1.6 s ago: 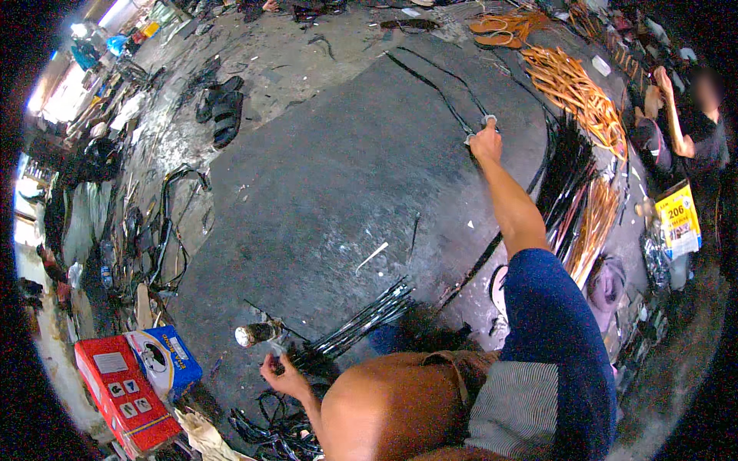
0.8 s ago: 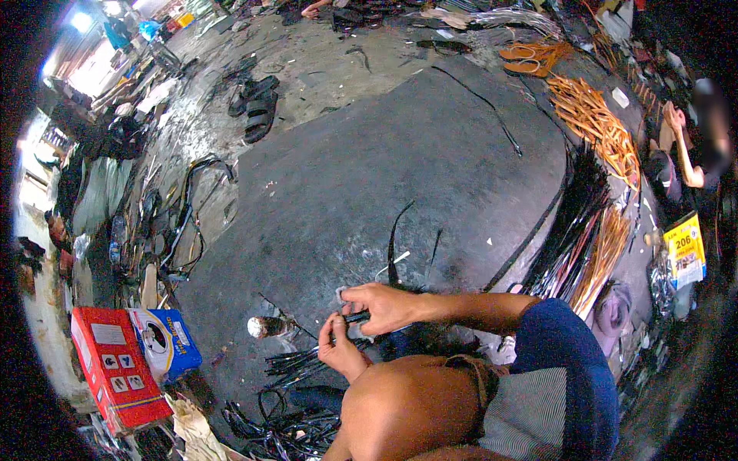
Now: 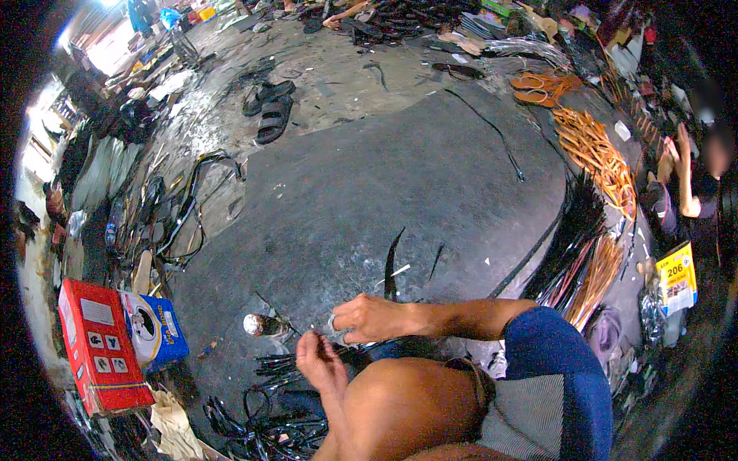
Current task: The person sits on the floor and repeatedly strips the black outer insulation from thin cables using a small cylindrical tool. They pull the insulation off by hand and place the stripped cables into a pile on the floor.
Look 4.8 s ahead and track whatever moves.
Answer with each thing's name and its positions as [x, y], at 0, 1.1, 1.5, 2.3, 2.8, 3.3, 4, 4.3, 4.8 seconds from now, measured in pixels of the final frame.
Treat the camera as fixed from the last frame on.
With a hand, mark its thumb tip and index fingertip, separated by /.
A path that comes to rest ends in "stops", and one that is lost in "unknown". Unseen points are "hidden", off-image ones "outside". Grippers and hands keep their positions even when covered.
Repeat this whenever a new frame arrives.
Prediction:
bundle of straight black strips: [280, 368] [280, 368] [280, 368] [280, 368] [280, 368] [280, 368] [280, 368] [280, 368] [316, 369]
metal scissors: [336, 323] [515, 174] [422, 231] [337, 318] [331, 326] [335, 329] [412, 303] [428, 297] [358, 319]
thin folded black strip: [491, 124] [500, 124] [448, 170] [368, 276] [359, 286] [369, 290] [298, 384] [301, 388] hidden
left hand: [308, 335]/[308, 334] [255, 364]/[242, 363] [372, 312]/[356, 292] [332, 324]/[320, 319] [320, 332]/[315, 329] [312, 337]/[310, 337] [201, 388]/[205, 389] [228, 377]/[233, 380] [343, 346]/[348, 353]
right hand: [347, 337]/[351, 329] [509, 175]/[515, 176] [432, 238]/[435, 234] [350, 331]/[341, 316] [341, 337]/[335, 325] [343, 344]/[340, 335] [417, 325]/[410, 319] [436, 316]/[430, 309] [375, 341]/[358, 315]

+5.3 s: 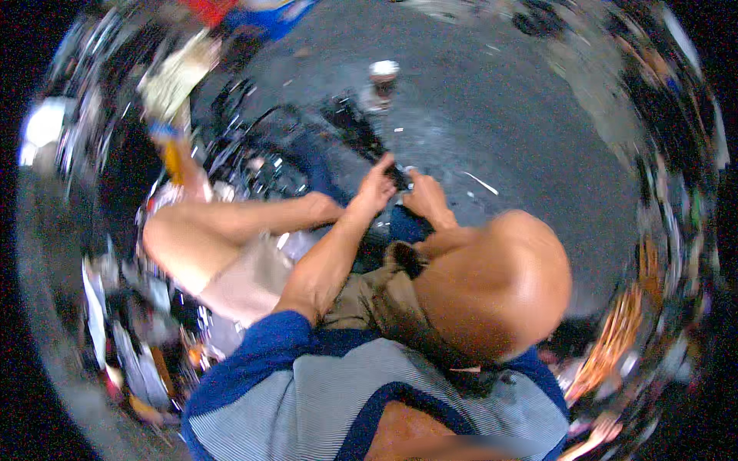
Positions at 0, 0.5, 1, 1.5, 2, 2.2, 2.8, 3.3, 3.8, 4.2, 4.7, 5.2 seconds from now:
small glue bottle with white end: [383, 78] [383, 78] [383, 78] [383, 78] [383, 78] [383, 78] [383, 78] [383, 78] [393, 70] [434, 84] [439, 94] [419, 83]
bundle of straight black strips: [371, 144] [486, 244] [560, 351] [554, 340] hidden hidden hidden hidden hidden hidden hidden hidden
metal scissors: [466, 231] [501, 307] [550, 348] hidden hidden hidden hidden hidden hidden hidden hidden hidden
flat black strip: hidden hidden hidden hidden hidden hidden hidden [231, 117] [312, 99] [371, 108] [373, 115] [385, 110]
left hand: [391, 158]/[394, 168] [512, 157]/[512, 170] [541, 200]/[570, 184] [376, 115]/[392, 102] [414, 176]/[417, 172] [436, 189]/[435, 191] [299, 158]/[299, 161] [226, 115]/[222, 121] [322, 98]/[317, 94] [366, 116]/[368, 108] [364, 114]/[369, 113] [378, 105]/[377, 106]
right hand: [412, 196]/[415, 180] [489, 313]/[491, 305] [547, 334]/[549, 346] [463, 204]/[474, 197] [440, 190]/[440, 184] [463, 246]/[461, 240] [494, 247]/[493, 242] [439, 136]/[447, 110] [389, 86]/[400, 79] [428, 87]/[447, 90] [428, 89]/[453, 89] [393, 89]/[421, 83]

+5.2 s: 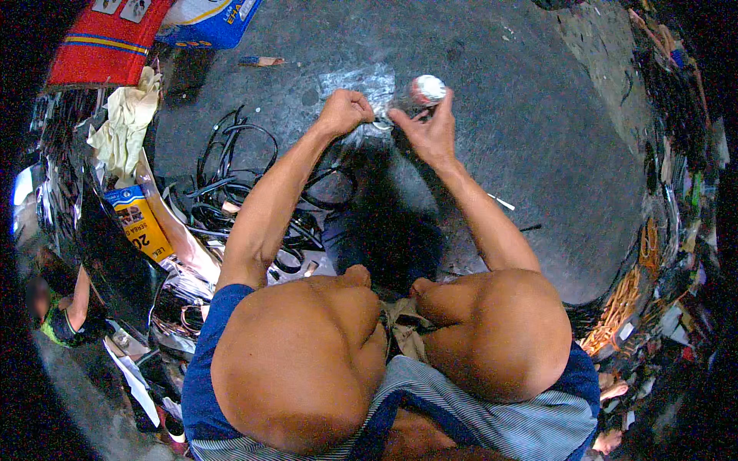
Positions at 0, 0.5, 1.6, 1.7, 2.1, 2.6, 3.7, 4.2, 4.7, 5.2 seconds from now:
small glue bottle with white end: [423, 96] [385, 109] [384, 105] [389, 104] [376, 109] [371, 101] [446, 100] [382, 111] [388, 108] [386, 107]
flat black strip: [376, 118] hidden [536, 48] [580, 42] [557, 146] stops
flat black strip: hidden hidden hidden hidden [255, 126] [303, 93] [378, 117] [339, 164] [415, 114] [506, 107]
left hand: [368, 116]/[366, 116] [392, 127]/[392, 95] [392, 126]/[395, 94] [395, 127]/[398, 90] [255, 123]/[242, 146] [313, 100]/[314, 99] [364, 115]/[364, 115] [378, 121]/[383, 89] [391, 124]/[387, 99] [392, 123]/[392, 94]
right hand: [393, 111]/[425, 94] [396, 121]/[404, 95] unknown

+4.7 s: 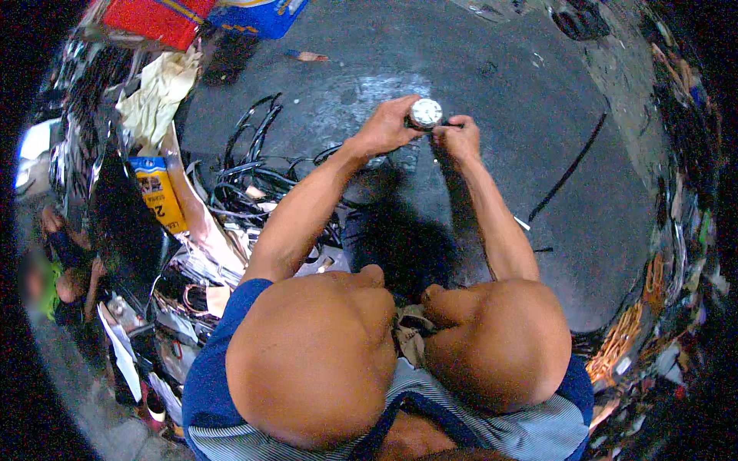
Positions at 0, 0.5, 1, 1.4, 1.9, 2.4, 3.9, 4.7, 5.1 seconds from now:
small glue bottle with white end: [423, 115] [422, 114] [430, 117] [430, 117] [441, 106] [455, 105] [421, 121] [415, 119] [415, 119]
flat black strip: [444, 127] [530, 128] [544, 130] [555, 131] [548, 133] stops
flat black strip: hidden [398, 166] [410, 149] [384, 109] [355, 96] [394, 141] [443, 129] [601, 49] [550, 119]
left hand: [422, 132]/[421, 108] [423, 132]/[426, 104] [388, 105]/[374, 108] [378, 104]/[372, 106] [354, 91]/[348, 73] [399, 144]/[409, 128] [416, 136]/[417, 108] [328, 107]/[319, 84] [263, 125]/[257, 119]
right hand: [438, 129]/[451, 119] [697, 163]/[692, 137] [673, 105]/[673, 106] [482, 185]/[501, 180] [419, 123]/[439, 103] [435, 113]/[470, 97] [452, 125]/[465, 119] unknown

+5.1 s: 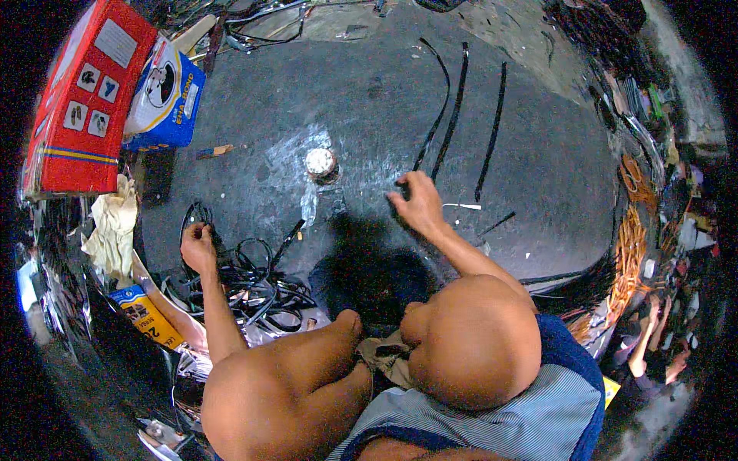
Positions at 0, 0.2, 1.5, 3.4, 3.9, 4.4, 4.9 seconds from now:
small glue bottle with white end: [322, 165] [322, 165] [337, 151] [321, 164] [321, 164] [337, 135] [366, 135]
flat black strip: [198, 219] [241, 198] [307, 172] hidden [367, 128] stops
flat black strip: hidden hidden [242, 205] [242, 205] [251, 178] [300, 188] [321, 173]
left hand: [206, 225]/[199, 222] [244, 196]/[240, 192] [318, 174]/[312, 166] [286, 176]/[269, 154] [254, 180]/[249, 174] [306, 185]/[311, 167] [312, 176]/[314, 173]
right hand: [394, 199]/[405, 180] [328, 190]/[334, 151] [330, 170]/[347, 141] outside [341, 195]/[351, 164] [328, 148]/[352, 117] [356, 144]/[381, 117]

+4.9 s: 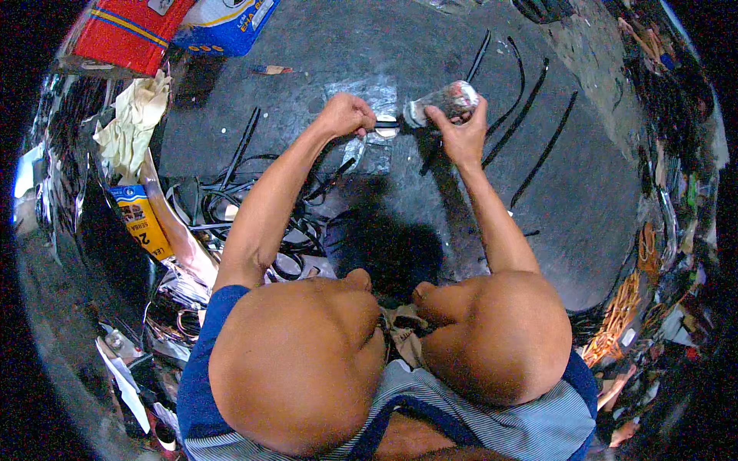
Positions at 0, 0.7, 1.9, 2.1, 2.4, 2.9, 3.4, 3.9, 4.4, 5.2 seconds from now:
small glue bottle with white end: [442, 105] [388, 113] [390, 113] [384, 116] [384, 116] [384, 116] [414, 98] [436, 114] [451, 104] [420, 101]
flat black strip: [383, 124] [403, 126] hidden hidden hidden [439, 72] [443, 50] stops
flat black strip: hidden hidden hidden hidden hidden [334, 182] [191, 199] [296, 132] [379, 128] [378, 126]
left hand: [369, 125]/[371, 123] [387, 133]/[384, 102] [386, 130]/[382, 102] [377, 151]/[367, 125] [353, 193]/[354, 182] [343, 202]/[339, 200] [199, 201]/[202, 193] [298, 131]/[286, 138] [375, 142]/[375, 127] [368, 123]/[365, 122]
right hand: [429, 110]/[460, 94] [401, 136]/[408, 112] unknown

